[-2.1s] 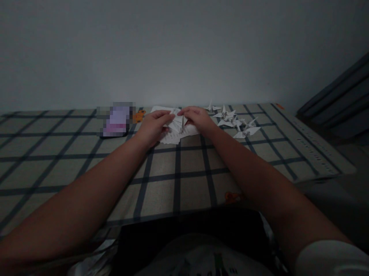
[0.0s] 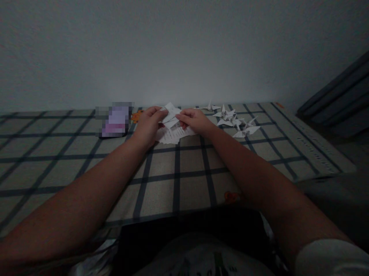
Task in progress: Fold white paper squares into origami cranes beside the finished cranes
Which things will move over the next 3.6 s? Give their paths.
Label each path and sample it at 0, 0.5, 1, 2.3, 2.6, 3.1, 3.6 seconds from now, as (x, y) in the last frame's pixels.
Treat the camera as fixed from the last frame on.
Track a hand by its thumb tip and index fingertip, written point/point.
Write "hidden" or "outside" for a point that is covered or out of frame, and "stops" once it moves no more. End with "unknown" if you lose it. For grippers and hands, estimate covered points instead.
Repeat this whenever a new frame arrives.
partly folded white origami paper: (171, 115) (171, 117) (170, 115) (175, 117) (177, 120) (173, 118) (172, 117)
left hand: (168, 112)/(166, 113) (169, 108)/(167, 115) (168, 106)/(167, 114) (180, 124)/(176, 111) (176, 118)/(174, 110) (174, 121)/(174, 112) (174, 121)/(172, 111)
right hand: (175, 116)/(181, 124) (174, 115)/(181, 125) (176, 109)/(179, 119) (176, 116)/(177, 116) (178, 115)/(179, 117) (176, 121)/(175, 122) (174, 125)/(170, 116)

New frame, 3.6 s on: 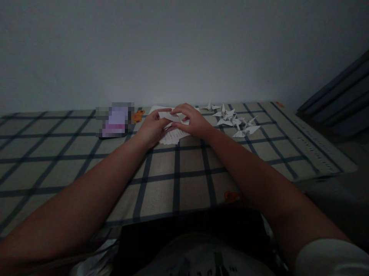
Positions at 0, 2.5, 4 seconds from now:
left hand: (174, 121)/(172, 111) (168, 114)/(168, 110) (175, 119)/(174, 115)
right hand: (173, 125)/(170, 116) (176, 117)/(168, 110) (174, 122)/(170, 115)

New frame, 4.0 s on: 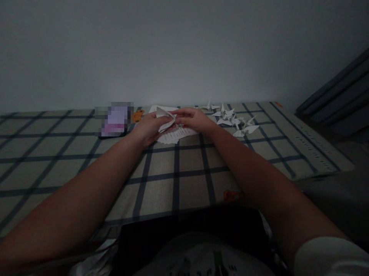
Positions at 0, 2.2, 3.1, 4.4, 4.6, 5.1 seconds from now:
partly folded white origami paper: (167, 119) (173, 120) stops
right hand: (174, 122)/(170, 115) (176, 120)/(175, 113) (177, 117)/(173, 110) (175, 117)/(175, 108) stops

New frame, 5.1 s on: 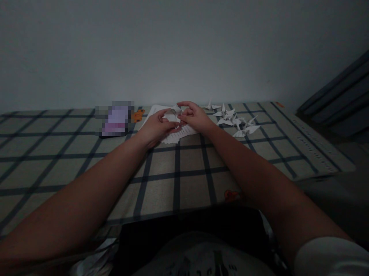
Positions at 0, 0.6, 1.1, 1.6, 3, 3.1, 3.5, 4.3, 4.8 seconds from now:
left hand: (182, 125)/(179, 113) (176, 117)/(175, 109) (173, 115)/(174, 115) (175, 113)/(173, 111) (174, 112)/(172, 113) (174, 112)/(172, 111) (172, 110)/(173, 110) (175, 118)/(176, 114) (173, 114)/(174, 115)
right hand: (178, 118)/(176, 106) (176, 118)/(175, 113) (176, 114)/(175, 112) (176, 113)/(176, 116) (175, 116)/(177, 118) (175, 116)/(177, 119) (173, 117)/(175, 118) (174, 115)/(173, 111) (175, 114)/(173, 111)

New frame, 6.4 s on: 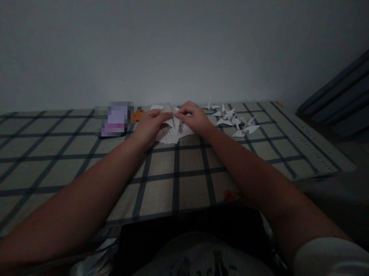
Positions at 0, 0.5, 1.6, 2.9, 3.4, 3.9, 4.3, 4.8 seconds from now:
left hand: (173, 114)/(172, 117) (173, 114)/(173, 115) (161, 98)/(171, 108) (175, 112)/(176, 116) (174, 111)/(175, 115) (173, 111)/(175, 114) (175, 112)/(175, 116) (173, 113)/(172, 116)

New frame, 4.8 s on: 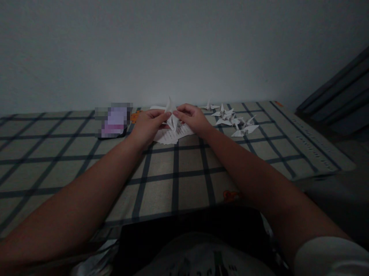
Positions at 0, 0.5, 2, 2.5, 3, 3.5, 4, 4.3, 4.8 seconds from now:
partly folded white origami paper: (172, 115) (174, 119) (175, 124) (176, 124) (175, 125) (176, 125) (177, 125) (176, 125) (171, 118)
left hand: (172, 114)/(171, 117) (175, 117)/(174, 120) (175, 117)/(175, 123) (176, 121)/(176, 125) (176, 122)/(175, 127) (177, 121)/(176, 125) (177, 122)/(176, 127) (177, 121)/(176, 126) (170, 112)/(172, 117)
right hand: (171, 112)/(176, 114) (174, 110)/(179, 116) (176, 107)/(177, 112) (178, 109)/(178, 111) (179, 108)/(177, 109) (175, 108)/(178, 113) (178, 101)/(178, 113) (176, 104)/(180, 114) (172, 113)/(176, 113)

